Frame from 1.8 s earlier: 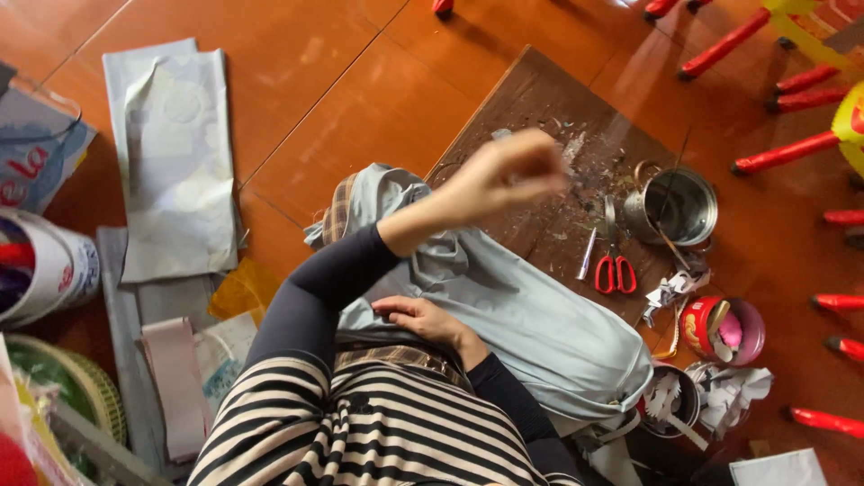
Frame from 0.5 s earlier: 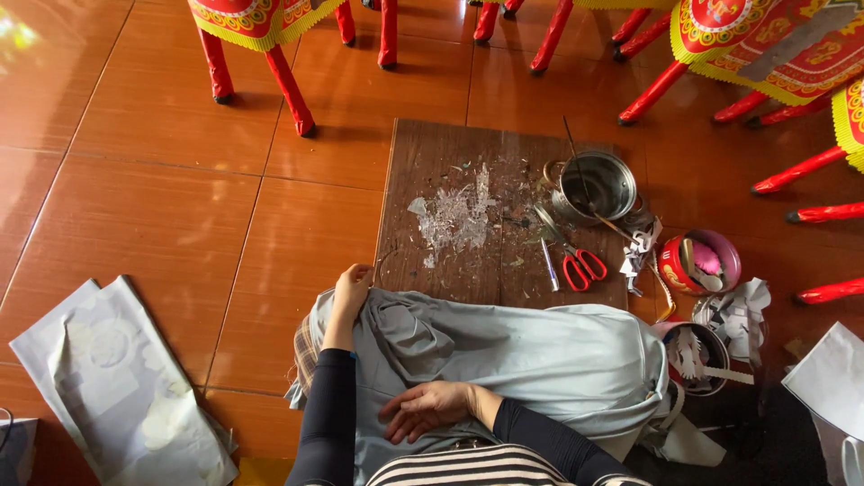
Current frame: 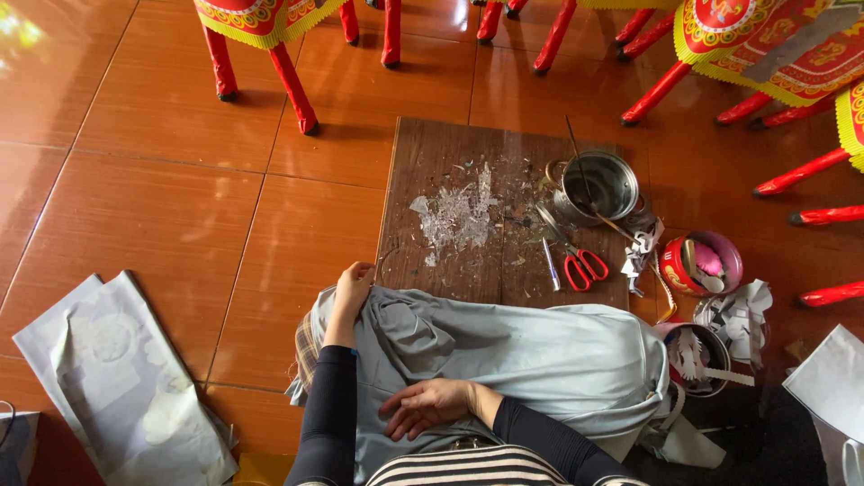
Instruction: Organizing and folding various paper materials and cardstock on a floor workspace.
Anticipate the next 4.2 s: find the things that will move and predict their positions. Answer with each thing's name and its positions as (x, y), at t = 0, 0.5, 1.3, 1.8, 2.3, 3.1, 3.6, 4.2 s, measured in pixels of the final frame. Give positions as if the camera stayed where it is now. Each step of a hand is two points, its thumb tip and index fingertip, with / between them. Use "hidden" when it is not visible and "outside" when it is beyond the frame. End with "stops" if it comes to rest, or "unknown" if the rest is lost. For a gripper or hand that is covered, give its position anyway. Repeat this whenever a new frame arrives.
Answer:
red-handled scissors: (576, 257) (576, 257) (576, 257) (576, 257) (576, 257) (576, 257) (596, 239) (601, 247)
white pen: (551, 265) (551, 265) (551, 265) (551, 265) (551, 265) (565, 245) (582, 231) (578, 215)
light grey cloth: (493, 358) (493, 359) (501, 347) (490, 336) (491, 352) (491, 352) (510, 334) (528, 327)
left hand: (373, 268)/(373, 264) (369, 267)/(368, 264) (319, 304)/(313, 313) (302, 302)/(294, 311) (339, 273)/(327, 265) (531, 315)/(531, 304) (520, 311)/(519, 305) (528, 307)/(529, 299)

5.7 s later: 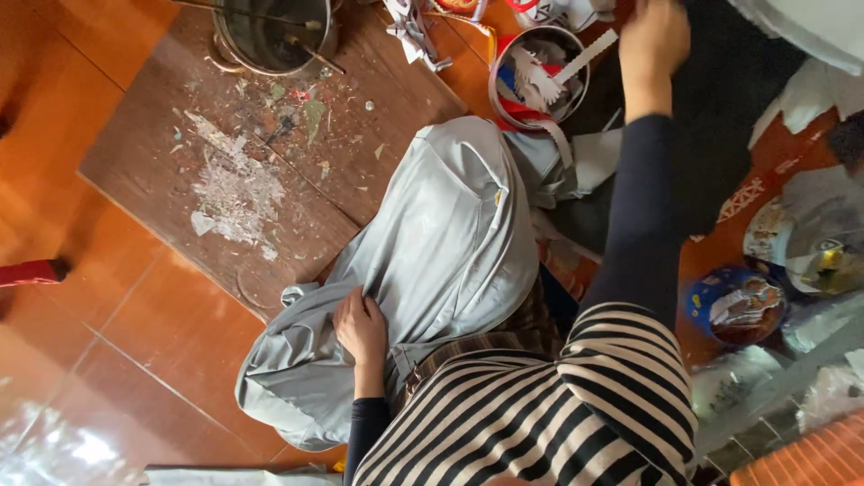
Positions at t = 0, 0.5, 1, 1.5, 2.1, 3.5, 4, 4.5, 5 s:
black-handled scissors: hidden (638, 70) (487, 26) hidden hidden hidden outside stops
light grey cloth: (398, 277) (398, 277) (398, 277) (398, 277) (398, 277) (379, 295) (384, 296) (387, 286) (374, 274)
left hand: (367, 297)/(361, 287) (366, 294)/(359, 284) (363, 296)/(358, 286) (361, 293)/(355, 283) (368, 292)/(358, 280) (231, 375)/(229, 366) (234, 400)/(222, 396) (188, 440)/(193, 432) (220, 361)/(229, 364)
right hand: (639, 7)/(643, 10) (626, 98)/(652, 72) (490, 41)/(493, 23) unknown

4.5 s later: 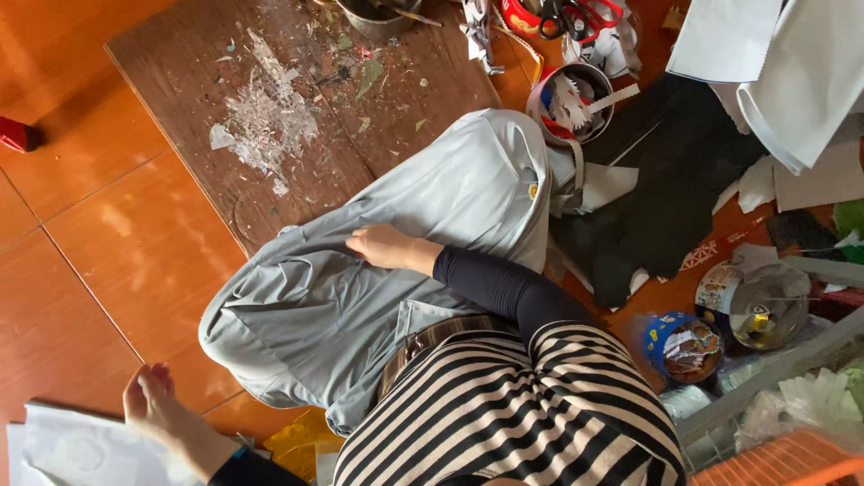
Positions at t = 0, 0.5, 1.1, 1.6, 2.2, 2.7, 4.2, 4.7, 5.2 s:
stack of black paper sheets: (655, 203) (655, 203) (655, 203) (655, 203) (655, 203) (655, 203) hidden hidden (401, 45)
light grey cloth: (385, 270) (377, 254) (377, 248) (406, 239) stops
left hand: (140, 373)/(146, 366) (203, 295)/(208, 301) (196, 291)/(191, 292) (424, 327)/(430, 292) (513, 257)/(533, 223) (513, 256)/(533, 224) (507, 242)/(521, 215) (480, 221)/(493, 193) (300, 239)/(307, 211)
right hand: (359, 252)/(358, 250) (394, 161)/(409, 165) (478, 117)/(477, 109) (567, 123)/(565, 113) (684, 223)/(685, 231) (673, 215)/(711, 204) unknown

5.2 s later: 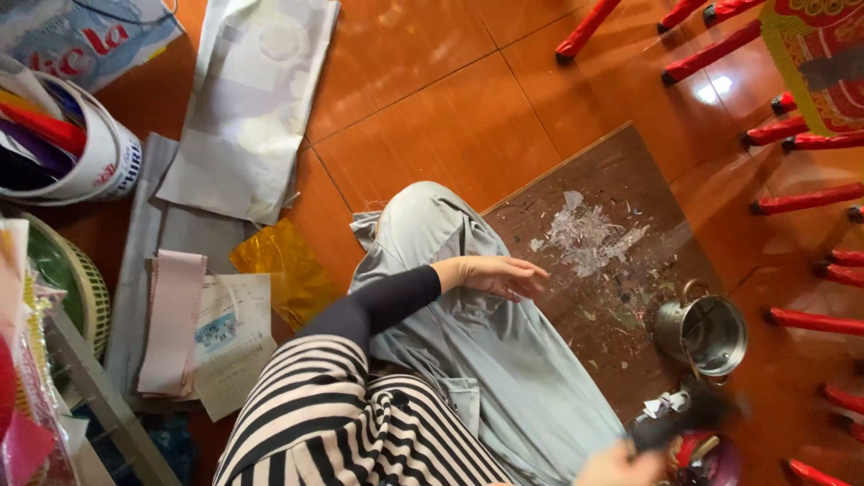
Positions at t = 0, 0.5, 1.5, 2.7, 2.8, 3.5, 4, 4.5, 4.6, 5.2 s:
stack of black paper sheets: (678, 418) (535, 262) (532, 266) (528, 269) (528, 270) (545, 276) (571, 299) stops
left hand: (530, 278)/(545, 283) (523, 267)/(521, 281) (529, 262)/(532, 278) (533, 260)/(538, 272) (533, 260)/(539, 272) (530, 262)/(530, 252) (547, 280)/(568, 274) (541, 280)/(557, 276) (543, 278)/(564, 275) (543, 286)/(561, 277)
right hand: (627, 449)/(641, 443) (493, 299)/(517, 275) (556, 290)/(545, 278) (553, 294)/(546, 285) unknown

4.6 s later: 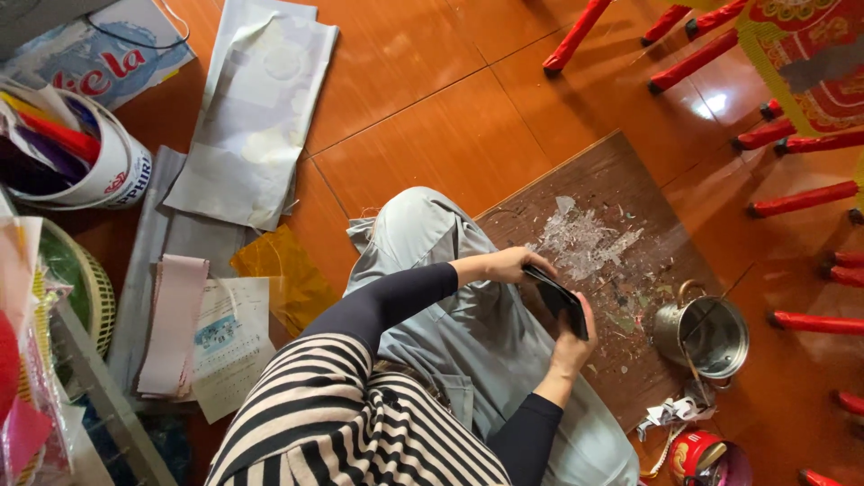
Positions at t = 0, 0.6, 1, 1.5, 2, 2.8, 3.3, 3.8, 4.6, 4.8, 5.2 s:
stack of black paper sheets: (558, 300) (555, 304) (551, 301) (563, 286) (545, 285) (532, 292) (525, 305) (502, 310) (516, 302) (511, 303) (492, 323)
left hand: (534, 283)/(554, 278) (534, 291)/(551, 281) (521, 283)/(543, 277) (532, 276)/(541, 268) (516, 278)/(526, 269) (495, 283)/(502, 281) (492, 282)/(504, 283) (487, 275)/(500, 277) (496, 276)/(503, 265) (495, 276)/(503, 275) (488, 278)/(495, 275)
right hand: (563, 306)/(574, 293) (561, 309)/(577, 300) (558, 307)/(570, 299) (566, 309)/(580, 303) (551, 311)/(561, 293) (530, 308)/(538, 294) (532, 313)/(546, 296) (531, 319)/(525, 309) (552, 307)/(542, 296) (544, 312)/(535, 298) (524, 329)/(514, 311)

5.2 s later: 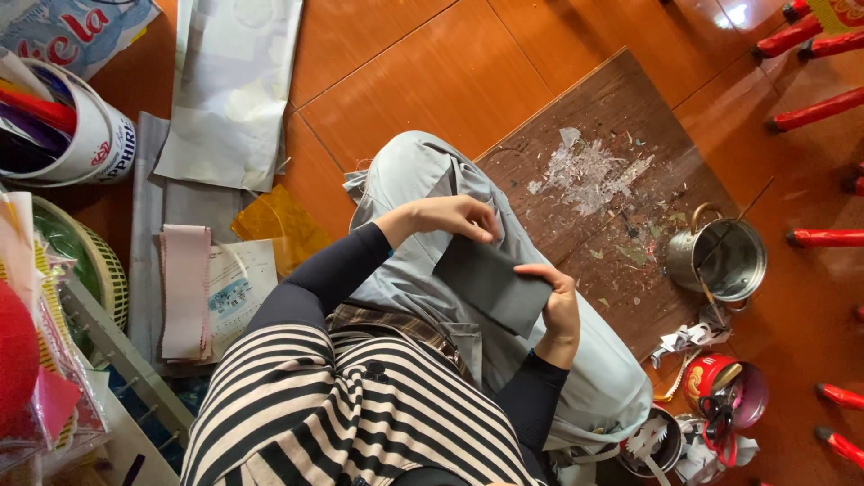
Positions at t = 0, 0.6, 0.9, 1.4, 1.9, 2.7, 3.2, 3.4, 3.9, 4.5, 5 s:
stack of black paper sheets: (493, 283) (498, 275) (499, 278) (601, 278) outside outside outside outside outside outside hidden
light grey cloth: (493, 331) (493, 331) (493, 331) (493, 331) (543, 313) (547, 290) (553, 287) (545, 277) (545, 278) (547, 284) (558, 289)
left hand: (490, 234)/(499, 230) (494, 269)/(492, 264) (493, 271)/(491, 257) (528, 222)/(533, 221) (516, 135)/(498, 125) (527, 107)/(502, 94) (540, 102)/(516, 90) (530, 103)/(505, 91) (518, 102)/(509, 93) (535, 98)/(510, 88) (543, 102)/(522, 89)
right hand: (535, 283)/(523, 265) (555, 252)/(539, 240) (530, 254)/(533, 251) (579, 288)/(567, 293) (706, 482)/(690, 468) outside outside outside outside outside outside

